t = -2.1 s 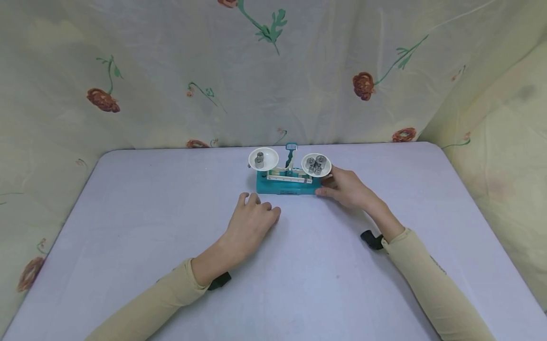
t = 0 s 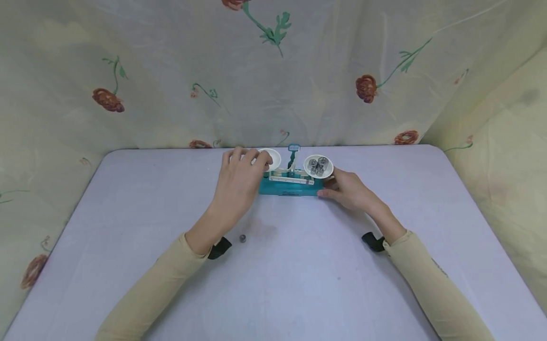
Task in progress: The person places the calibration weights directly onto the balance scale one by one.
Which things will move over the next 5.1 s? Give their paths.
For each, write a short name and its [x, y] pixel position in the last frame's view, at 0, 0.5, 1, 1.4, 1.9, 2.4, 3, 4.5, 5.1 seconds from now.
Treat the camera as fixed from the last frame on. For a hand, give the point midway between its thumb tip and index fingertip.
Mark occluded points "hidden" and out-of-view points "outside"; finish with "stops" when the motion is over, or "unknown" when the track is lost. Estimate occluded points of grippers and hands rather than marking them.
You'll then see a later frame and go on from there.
left hand: [274, 167] [279, 164] [279, 159] [281, 159] [281, 160] [282, 163] [283, 175] [277, 209] [271, 220]

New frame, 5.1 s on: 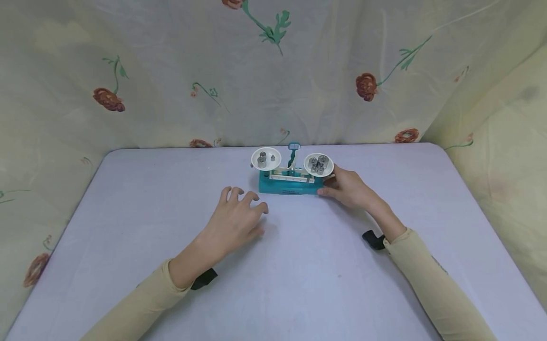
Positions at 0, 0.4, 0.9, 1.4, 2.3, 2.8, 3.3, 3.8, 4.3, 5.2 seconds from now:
medium metal calibration weight: [244, 237] [244, 237] [244, 237] hidden hidden hidden hidden hidden [271, 166] [274, 162]
left hand: [271, 219] [264, 226] [258, 224] [260, 219] [262, 211] [262, 209] [267, 199] [278, 184] [276, 171] [281, 163]

